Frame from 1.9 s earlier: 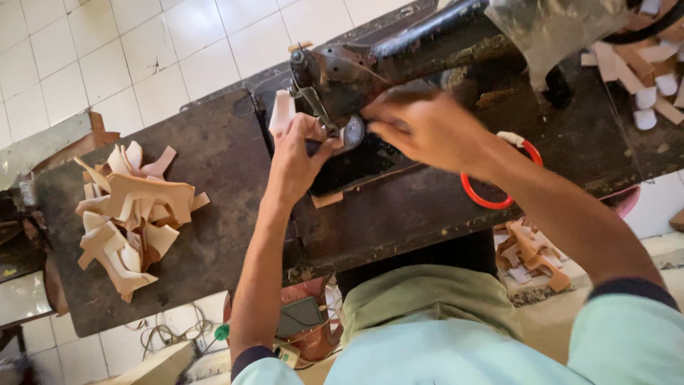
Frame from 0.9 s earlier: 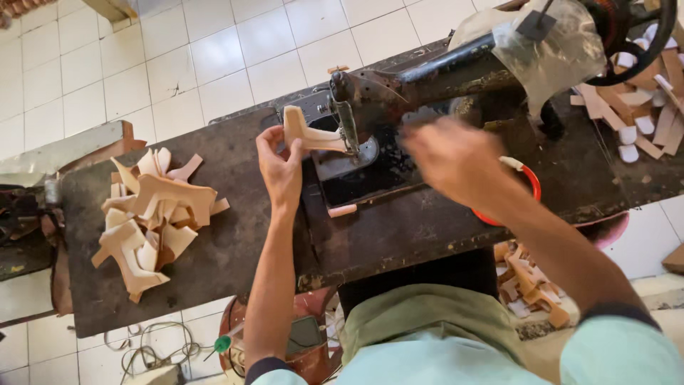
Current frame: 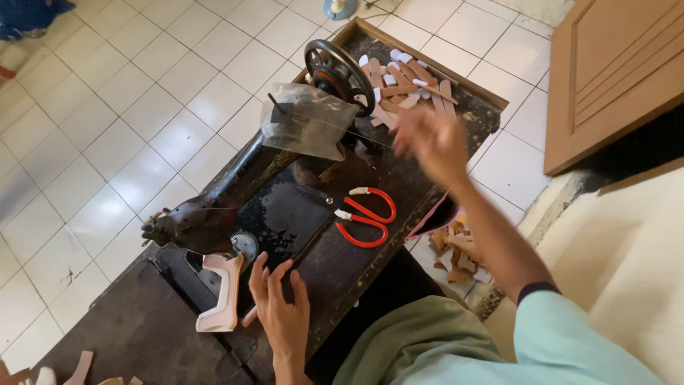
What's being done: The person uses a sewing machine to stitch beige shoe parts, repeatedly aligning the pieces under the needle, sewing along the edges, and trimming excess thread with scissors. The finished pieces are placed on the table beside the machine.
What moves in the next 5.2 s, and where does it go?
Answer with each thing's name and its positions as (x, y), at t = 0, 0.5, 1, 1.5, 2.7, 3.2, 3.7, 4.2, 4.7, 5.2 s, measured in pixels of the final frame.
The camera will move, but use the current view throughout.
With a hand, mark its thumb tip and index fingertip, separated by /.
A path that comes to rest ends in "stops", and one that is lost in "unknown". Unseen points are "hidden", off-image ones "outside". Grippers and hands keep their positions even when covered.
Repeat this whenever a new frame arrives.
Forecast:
beige U-shaped shoe piece: (227, 294) (227, 294) (227, 294) (227, 294) (227, 294) (227, 294) (227, 294) (227, 294) (226, 280) (231, 285)
narrow tan strap with rounded end: hidden hidden hidden (388, 64) (299, 272) (310, 293) (302, 276) (307, 279) (256, 241) (256, 251)
small white backing paper: hidden hidden hidden (378, 58) (273, 250) (287, 204) hidden hidden hidden hidden
left hand: (292, 274)/(285, 265) (285, 268)/(278, 258) (283, 267)/(275, 256) (285, 260)/(277, 251) (279, 256)/(279, 255) (294, 271)/(296, 268) (285, 273)/(268, 261) (287, 279)/(263, 276) (250, 280)/(241, 264) (256, 286)/(248, 277)
right hand: (399, 120)/(393, 127) (369, 95)/(369, 87) (378, 76)/(377, 78) (373, 63)/(377, 61) (293, 266)/(277, 252) (294, 219)/(293, 208) (424, 346)/(457, 376) (290, 260)/(284, 253) (256, 231)/(262, 229) (256, 243)/(262, 238)

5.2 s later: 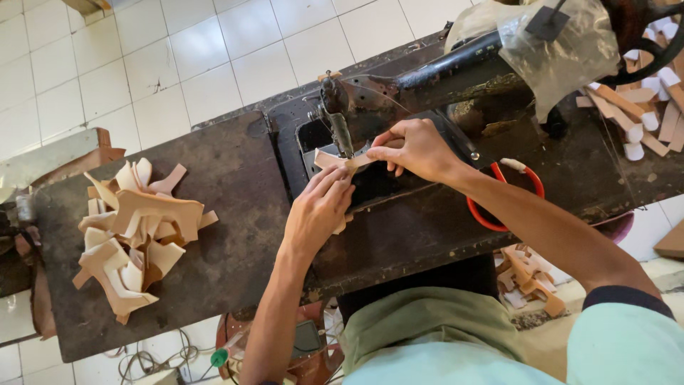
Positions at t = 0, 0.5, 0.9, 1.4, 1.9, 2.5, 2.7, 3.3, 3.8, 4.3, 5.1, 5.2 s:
beige U-shaped shoe piece: (333, 176) (333, 183) (331, 178) (326, 171) (339, 168) (340, 170) (337, 171) (336, 174) (395, 201) (389, 198) stops
black sewing machine handwheel: (644, 26) (644, 26) (639, 26) (681, 87) stops
left hand: (351, 191)/(350, 178) (350, 203)/(352, 168) (349, 200)/(350, 168) (346, 209)/(347, 171) (355, 195)/(361, 172) (355, 191)/(359, 175) (354, 192)/(357, 178) (347, 181)/(341, 174) (359, 198)/(354, 188) (352, 189)/(348, 183) stops
right hand: (372, 151)/(376, 149) (388, 164)/(394, 146) (637, 28)/(638, 29) (381, 149)/(374, 137) (375, 174)/(373, 160) (382, 177)/(366, 168) (378, 174)/(363, 166) (373, 157)/(379, 155) (352, 139)/(339, 109) (352, 141)/(344, 126) (349, 150)/(341, 87) (344, 148)/(337, 83)

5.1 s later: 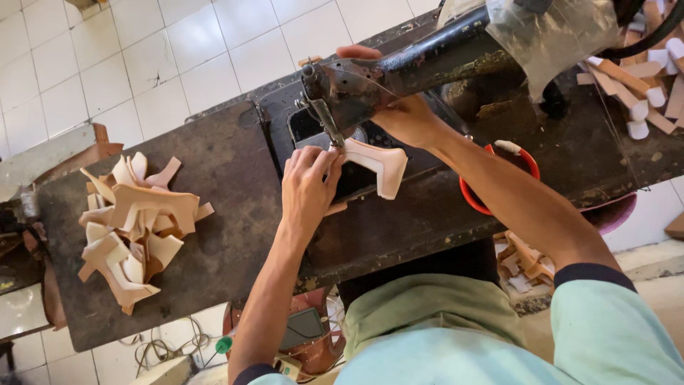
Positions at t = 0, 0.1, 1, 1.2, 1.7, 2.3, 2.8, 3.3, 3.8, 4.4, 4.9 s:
beige U-shaped shoe piece: (379, 160) (379, 161) (356, 146) (357, 146) (357, 145) (301, 119) (299, 114) (292, 96) (293, 83) (279, 97) (257, 133)
narrow tan strap with rounded end: hidden hidden hidden hidden hidden (347, 180) (347, 170) (343, 154) (335, 141) (326, 133) (310, 150)
left hand: (341, 158)/(336, 152) (340, 158)/(336, 151) (328, 151)/(326, 143) (326, 151)/(326, 141) (324, 151)/(325, 143) (343, 161)/(330, 132) (345, 170)/(329, 133) (345, 164)/(331, 130) (347, 152)/(340, 123) (341, 148)/(337, 132) (339, 161)/(327, 142)
right hand: (333, 107)/(322, 39) (328, 105)/(318, 34) (336, 102)/(335, 106) (334, 103)/(331, 103) (335, 103)/(333, 104) (352, 139)/(359, 138) (358, 162)/(346, 151) (359, 162)/(346, 150) (350, 139)/(345, 135) (340, 110)/(333, 113) (345, 113)/(338, 119)

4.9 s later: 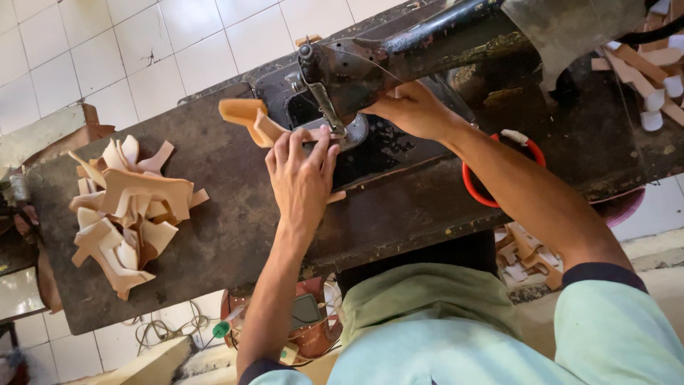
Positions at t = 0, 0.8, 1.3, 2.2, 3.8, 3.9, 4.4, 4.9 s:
beige U-shaped shoe piece: (249, 117) (278, 192) (322, 227) (392, 194) (374, 164) (373, 163) (362, 193) (364, 226)
narrow tan strap with rounded end: (305, 135) (338, 150) (341, 167) (349, 156) hidden hidden (289, 150) (291, 194)
left hand: (335, 148)/(323, 127) (347, 163)/(338, 143) (344, 161)/(336, 145) (354, 173)/(342, 147) (336, 147)/(319, 151) (336, 146)/(319, 152) (328, 166)/(315, 181) (330, 210)/(321, 224)
right hand: (341, 97)/(334, 103) (338, 99)/(337, 109) (346, 109)/(360, 118) (360, 146)/(344, 135) (423, 92)/(408, 67) (423, 92)/(408, 67) (339, 131)/(336, 109) outside

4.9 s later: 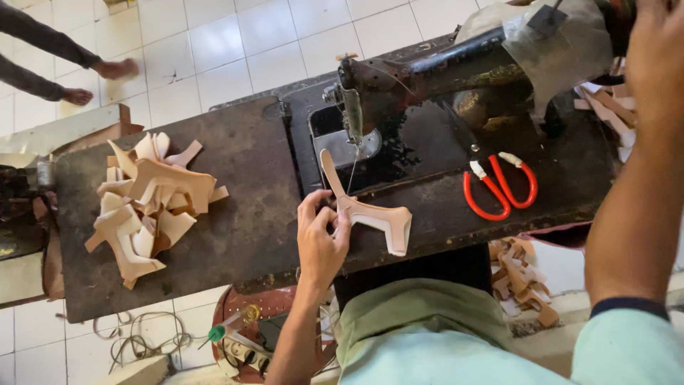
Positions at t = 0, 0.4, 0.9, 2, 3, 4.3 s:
beige U-shaped shoe piece: (382, 217) (376, 218) (360, 228) (404, 177) stops
red-handled scissors: (487, 168) (487, 168) (487, 168) (487, 168) (487, 168) (525, 143)
black sewing machine handwheel: (637, 21) outside stops
left hand: (344, 213)/(334, 225) (342, 212)/(333, 226) (337, 209)/(332, 222) (350, 111)/(336, 105) (433, 251)/(445, 237) (398, 197)/(394, 191)
right hand: (646, 0)/(656, 1) (384, 184)/(372, 159) (361, 169)/(372, 169) (375, 157)/(388, 151) (429, 180)/(424, 173) (514, 158)/(520, 128)

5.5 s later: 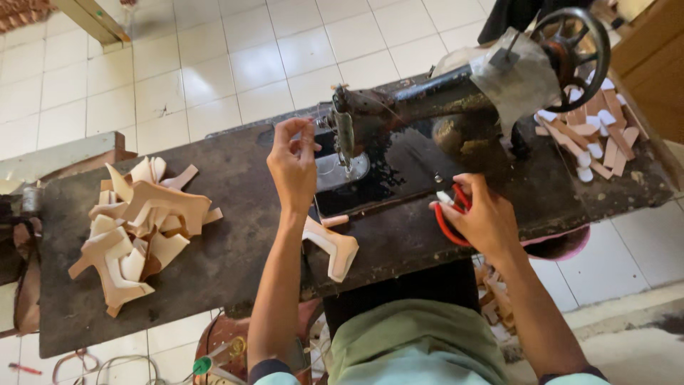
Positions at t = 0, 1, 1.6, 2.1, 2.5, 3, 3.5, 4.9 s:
red-handled scissors: (449, 197) (446, 189) (445, 189) (446, 188) (447, 187) (447, 186) (441, 180) (445, 177)
left hand: (313, 125)/(308, 122) (313, 127)/(309, 126) (316, 128)/(313, 130) (316, 129)/(316, 131) (318, 132)/(316, 130) (342, 192)/(341, 186) (335, 205)/(331, 201) (333, 203)/(330, 199)
right hand: (436, 205)/(461, 178) (432, 198)/(455, 173) (436, 195)/(455, 170) (434, 195)/(454, 171) (433, 195)/(457, 171) (437, 191)/(463, 168) (441, 185)/(453, 170) (340, 162)/(349, 159)

